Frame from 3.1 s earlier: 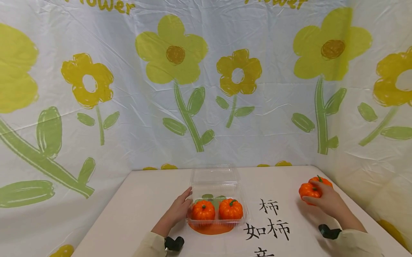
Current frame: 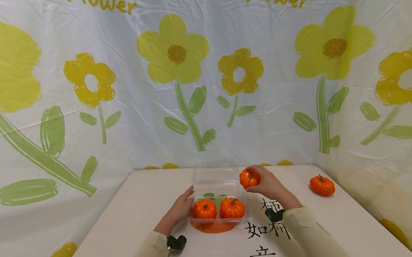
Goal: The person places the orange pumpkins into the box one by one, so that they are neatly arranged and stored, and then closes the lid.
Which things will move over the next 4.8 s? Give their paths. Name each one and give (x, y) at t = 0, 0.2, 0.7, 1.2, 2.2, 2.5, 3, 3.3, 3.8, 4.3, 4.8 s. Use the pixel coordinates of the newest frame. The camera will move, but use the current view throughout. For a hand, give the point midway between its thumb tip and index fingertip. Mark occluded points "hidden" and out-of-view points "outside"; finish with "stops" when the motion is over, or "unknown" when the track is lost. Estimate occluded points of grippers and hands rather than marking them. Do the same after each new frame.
small orange pumpkin: (250, 179) (247, 179) (241, 179) (237, 178) (222, 177) (219, 178) (212, 181) (208, 185) (206, 188) (205, 191) (206, 192)
right hand: (248, 180) (244, 180) (239, 178) (236, 173) (222, 176) (218, 177) (212, 180) (209, 184) (206, 188) (206, 190) (207, 191)

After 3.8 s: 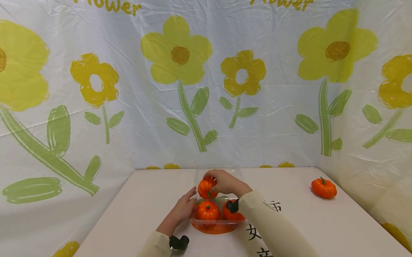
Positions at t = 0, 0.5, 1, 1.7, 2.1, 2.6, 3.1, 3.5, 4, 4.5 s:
right hand: (208, 188) (208, 190) (208, 192) (207, 193) (208, 193) (210, 192) (216, 190) (224, 187) (237, 183) (252, 183)

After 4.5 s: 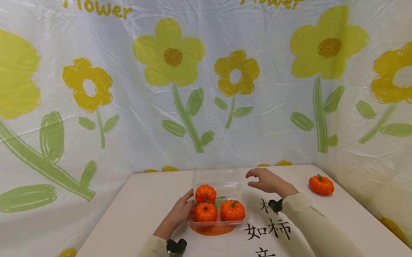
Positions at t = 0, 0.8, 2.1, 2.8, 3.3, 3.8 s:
right hand: (249, 183) (271, 178) (309, 172) (319, 179) (324, 180) (323, 181)

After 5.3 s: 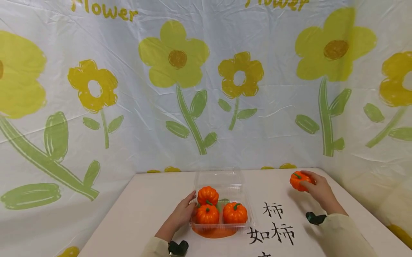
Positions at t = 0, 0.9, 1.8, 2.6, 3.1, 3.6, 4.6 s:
small orange pumpkin: (301, 181) (279, 182) (258, 180) (242, 182) (237, 186) (235, 190) (233, 195)
right hand: (304, 177) (282, 174) (261, 175) (244, 180) (240, 186) (238, 190) (237, 196)

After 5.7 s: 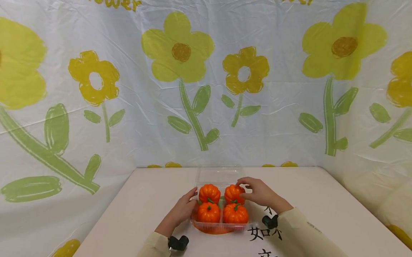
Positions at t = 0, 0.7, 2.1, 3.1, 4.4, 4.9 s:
small orange pumpkin: (209, 193) (209, 193) (209, 193) (209, 193) (211, 185) (211, 181)
small orange pumpkin: (234, 194) (235, 195) (235, 195) (235, 195) (235, 186) (233, 181)
clear plastic clamshell box: (221, 208) (221, 208) (221, 207) (221, 208) (222, 197) (222, 191)
left hand: (198, 194) (195, 182) (196, 183) (198, 171) (196, 160) (195, 166)
right hand: (239, 192) (244, 180) (246, 181) (248, 170) (251, 161) (251, 166)

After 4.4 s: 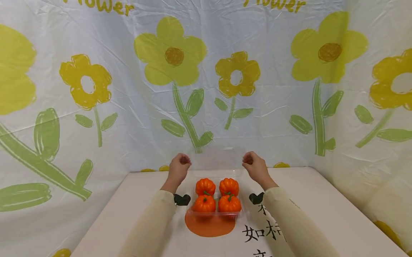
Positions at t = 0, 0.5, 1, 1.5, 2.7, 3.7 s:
left hand: (190, 163) (190, 169) (188, 178) (187, 187) (191, 197) (191, 198)
right hand: (245, 162) (245, 167) (246, 178) (248, 186) (248, 196) (248, 196)

